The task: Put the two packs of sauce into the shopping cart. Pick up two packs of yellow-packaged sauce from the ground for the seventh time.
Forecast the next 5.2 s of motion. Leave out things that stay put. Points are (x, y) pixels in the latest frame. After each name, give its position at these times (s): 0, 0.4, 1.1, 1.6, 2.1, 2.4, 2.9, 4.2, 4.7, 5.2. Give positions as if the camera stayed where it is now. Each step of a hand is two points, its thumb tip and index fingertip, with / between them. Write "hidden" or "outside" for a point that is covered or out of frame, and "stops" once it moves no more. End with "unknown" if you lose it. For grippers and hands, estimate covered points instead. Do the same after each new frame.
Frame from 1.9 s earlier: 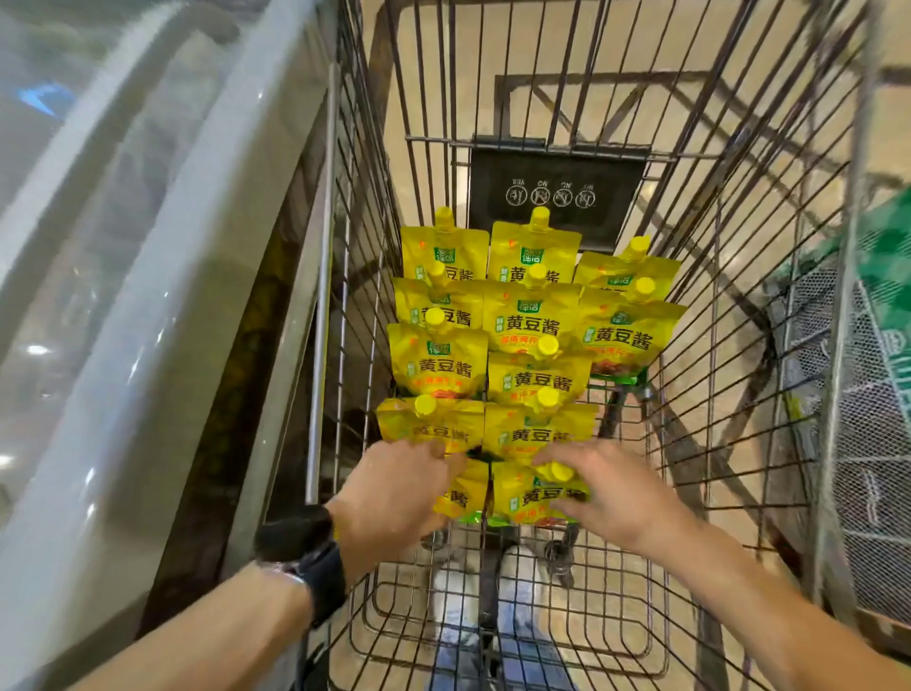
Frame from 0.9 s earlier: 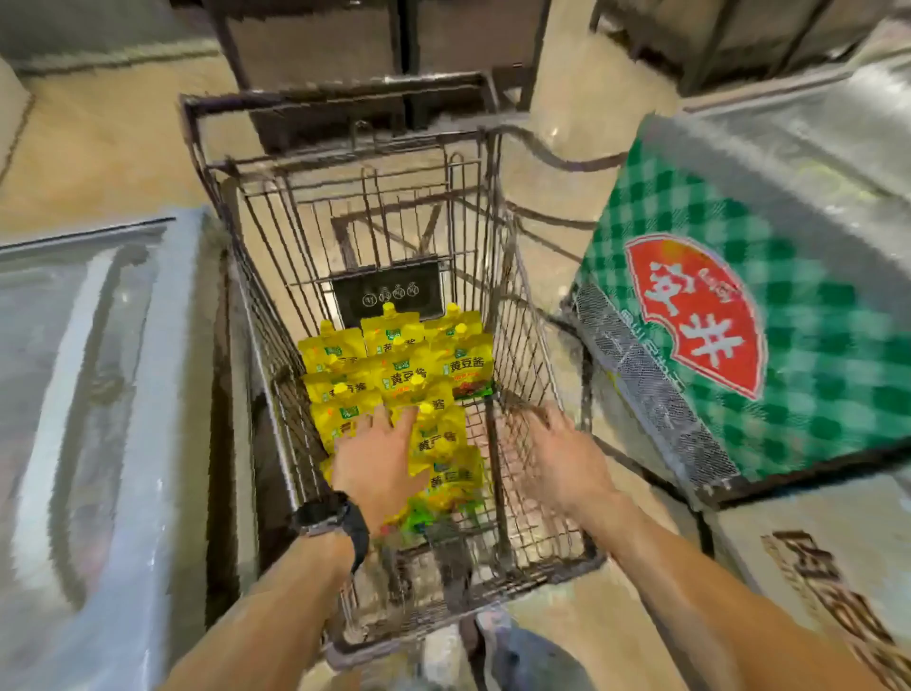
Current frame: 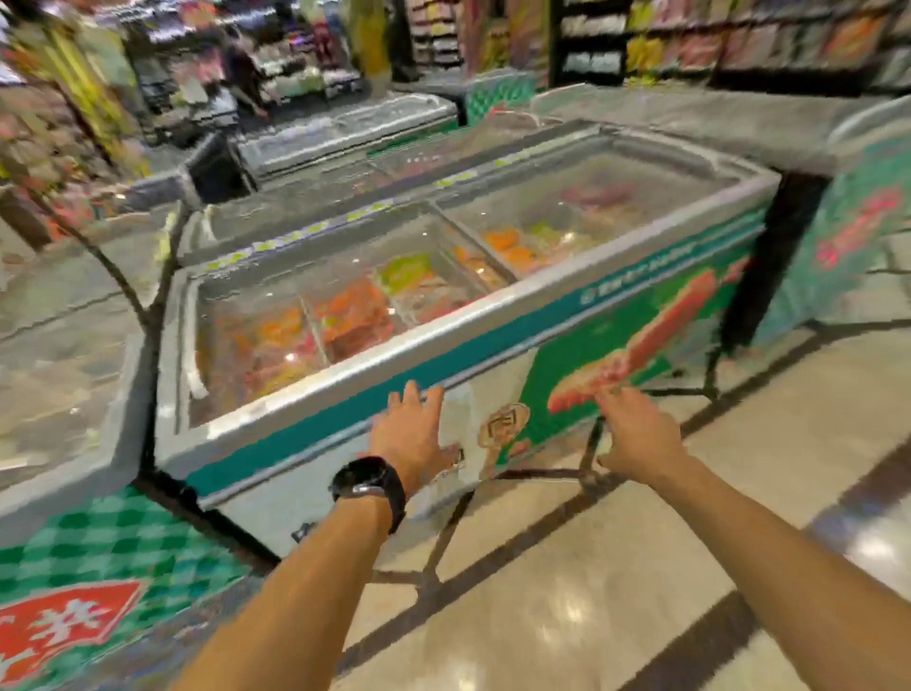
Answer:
left hand: (459, 443)/(437, 386) (756, 389)/(752, 334) outside outside outside outside outside outside outside outside
right hand: (591, 451)/(594, 393) outside outside outside outside outside outside outside outside outside

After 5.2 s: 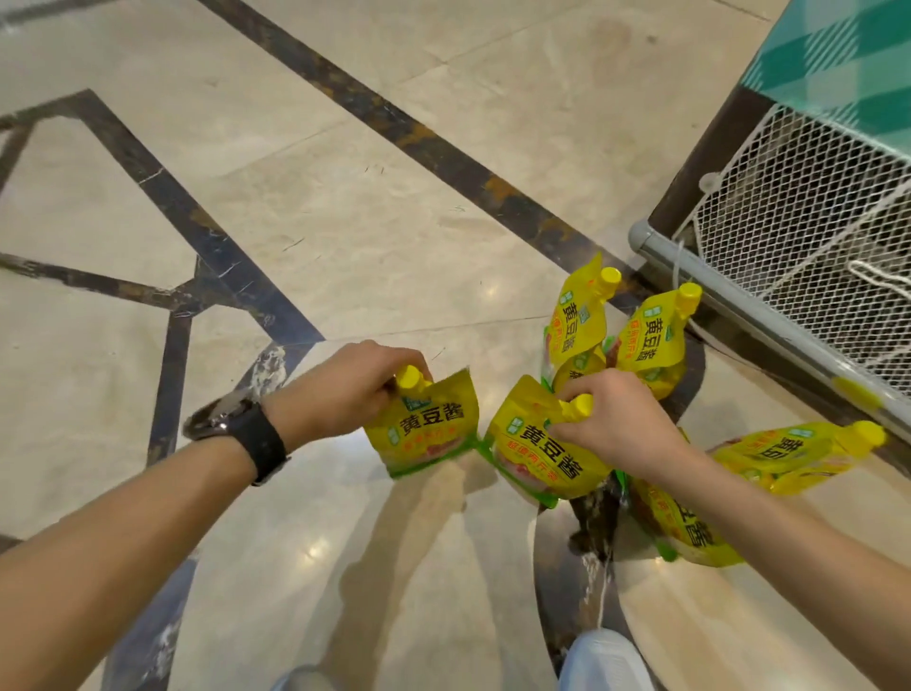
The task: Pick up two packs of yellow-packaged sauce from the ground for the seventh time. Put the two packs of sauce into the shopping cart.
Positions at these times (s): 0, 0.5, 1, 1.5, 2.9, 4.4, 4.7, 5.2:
yellow spouted sauce pouch: (426, 423) (416, 430) (415, 436) (429, 434) (413, 460) (379, 277) hidden hidden
yellow spouted sauce pouch: (542, 446) (530, 432) (540, 432) (546, 444) (519, 468) (656, 322) hidden hidden
left hand: (383, 392)/(424, 384) (424, 404)/(424, 396) (399, 469)/(393, 405) (422, 462)/(403, 393) (419, 461)/(401, 449) (401, 246)/(358, 223) unknown
right hand: (546, 425)/(551, 405) (528, 412)/(559, 415) (553, 419)/(568, 372) (548, 467)/(550, 409) (519, 470)/(515, 452) (757, 289)/(674, 270) unknown

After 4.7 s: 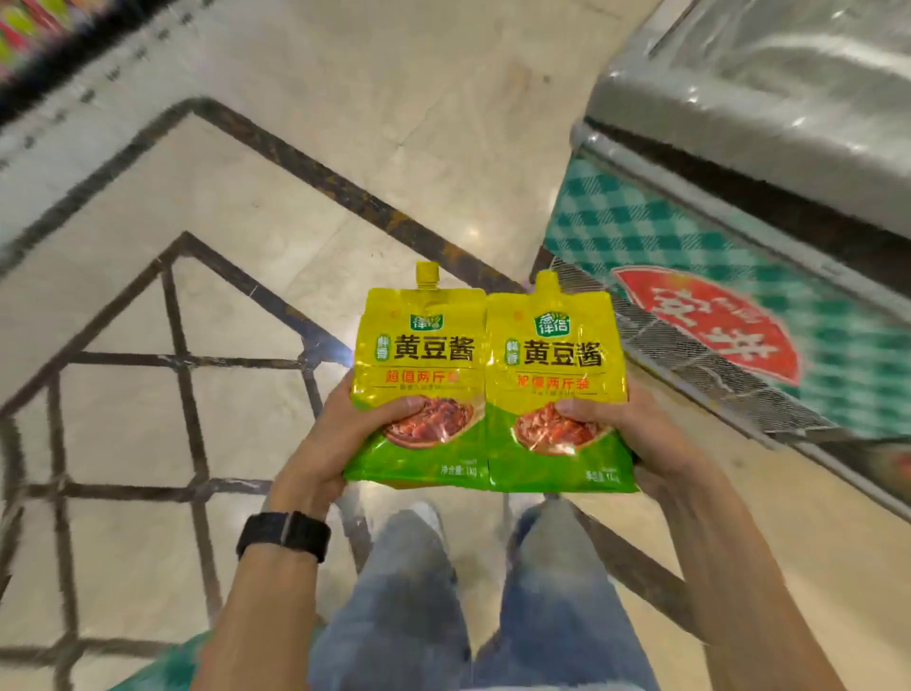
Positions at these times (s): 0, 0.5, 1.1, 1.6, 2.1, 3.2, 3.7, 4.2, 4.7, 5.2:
yellow spouted sauce pouch: (420, 386) (605, 447) outside hidden hidden hidden hidden hidden hidden hidden
yellow spouted sauce pouch: (557, 390) outside hidden hidden hidden hidden hidden hidden hidden hidden
left hand: (426, 410)/(412, 370) (595, 542)/(594, 383) unknown
right hand: (552, 424)/(550, 379) outside unknown

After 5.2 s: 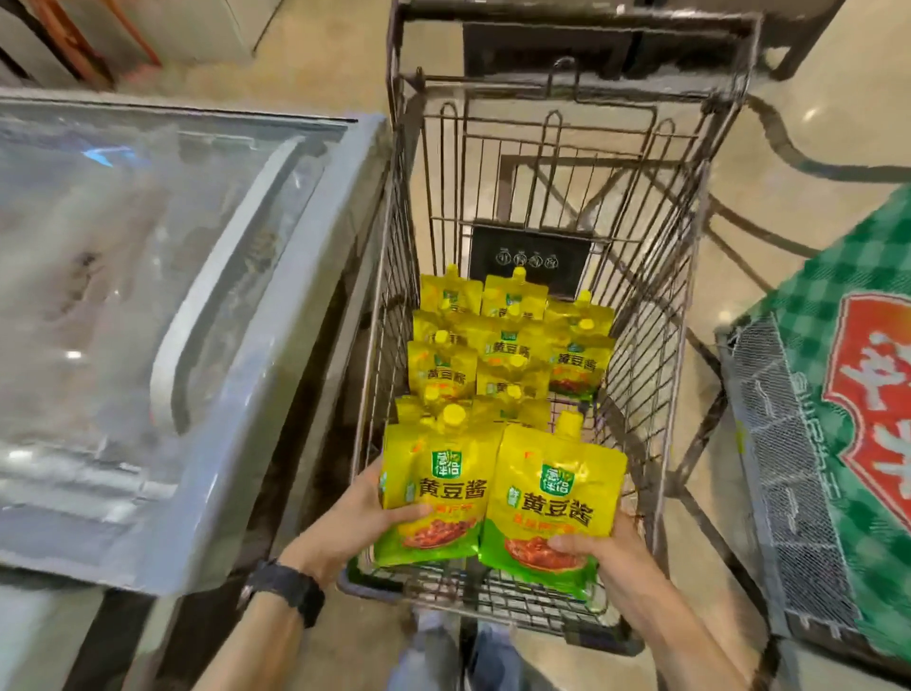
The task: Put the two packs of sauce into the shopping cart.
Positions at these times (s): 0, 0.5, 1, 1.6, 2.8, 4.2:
yellow spouted sauce pouch: (438, 489) (433, 510) (438, 502) (435, 504) (435, 499) (398, 542)
yellow spouted sauce pouch: (552, 506) (516, 522) (512, 535) (494, 509) (492, 505) (484, 561)
left hand: (430, 515)/(425, 461) (417, 519)/(415, 491) (407, 485)/(429, 482) (423, 501)/(436, 481) (437, 483)/(441, 465) (521, 471)/(542, 391)
right hand: (545, 554)/(564, 502) (514, 543)/(526, 514) (524, 543)/(522, 518) (499, 511)/(493, 498) (486, 503)/(490, 489) (579, 516)/(631, 441)

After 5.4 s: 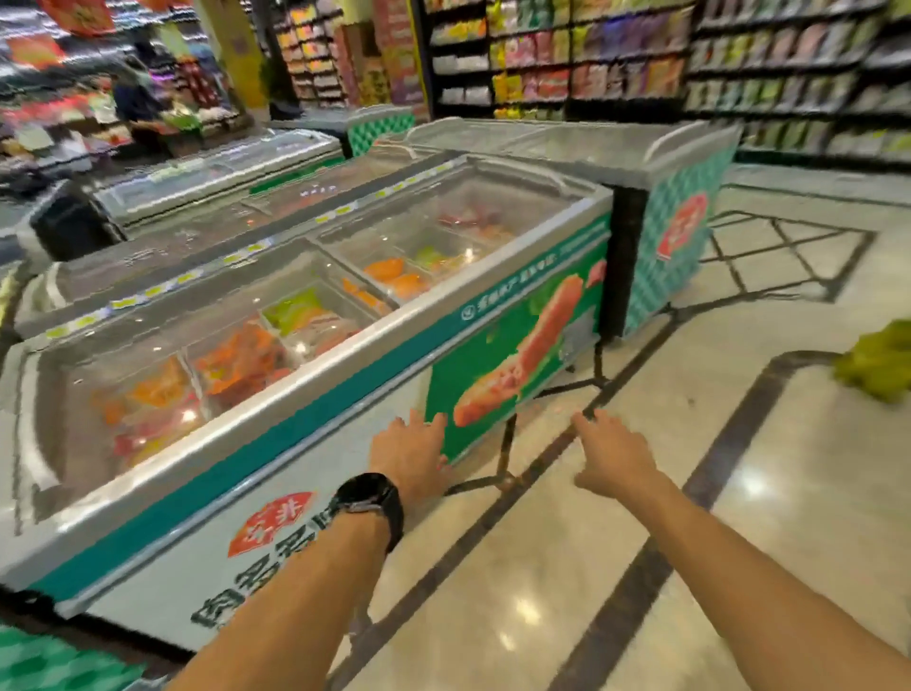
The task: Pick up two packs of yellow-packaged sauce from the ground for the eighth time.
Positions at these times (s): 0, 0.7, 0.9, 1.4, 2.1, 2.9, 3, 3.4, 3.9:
left hand: (458, 461)/(444, 417) (690, 336)/(703, 297) (717, 324)/(730, 288) (794, 267)/(799, 240) (846, 201)/(857, 185) outside outside outside (859, 348)/(861, 350)
right hand: (571, 475)/(572, 416) (783, 403)/(827, 361) (791, 380)/(840, 346) (882, 309)/outside outside outside outside outside (899, 363)/(900, 364)

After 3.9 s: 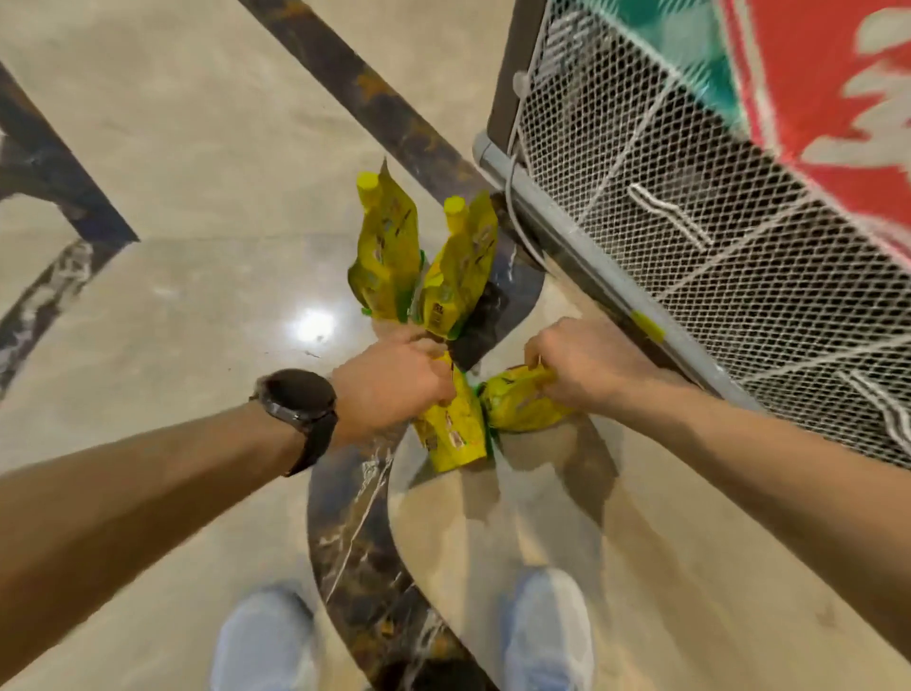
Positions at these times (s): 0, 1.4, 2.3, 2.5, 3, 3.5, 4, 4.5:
yellow spouted sauce pouch: (451, 420) (365, 380) (367, 393) (367, 403) (368, 396) (375, 380) (367, 380) (363, 397)
yellow spouted sauce pouch: (522, 399) (475, 380) (482, 386) (484, 384) (485, 389) (489, 405) (491, 399) (478, 414)
left hand: (415, 400)/(426, 404) (359, 348)/(367, 338) (354, 386)/(358, 363) (342, 414)/(352, 373) (346, 398)/(354, 362) (359, 404)/(357, 355) (354, 398)/(357, 353) (355, 421)/(334, 382)
right hand: (548, 384)/(532, 368) (453, 363)/(480, 339) (474, 375)/(485, 372) (481, 368)/(485, 364) (485, 378)/(474, 373) (493, 421)/(493, 385) (492, 420)/(483, 382) (476, 404)/(480, 385)

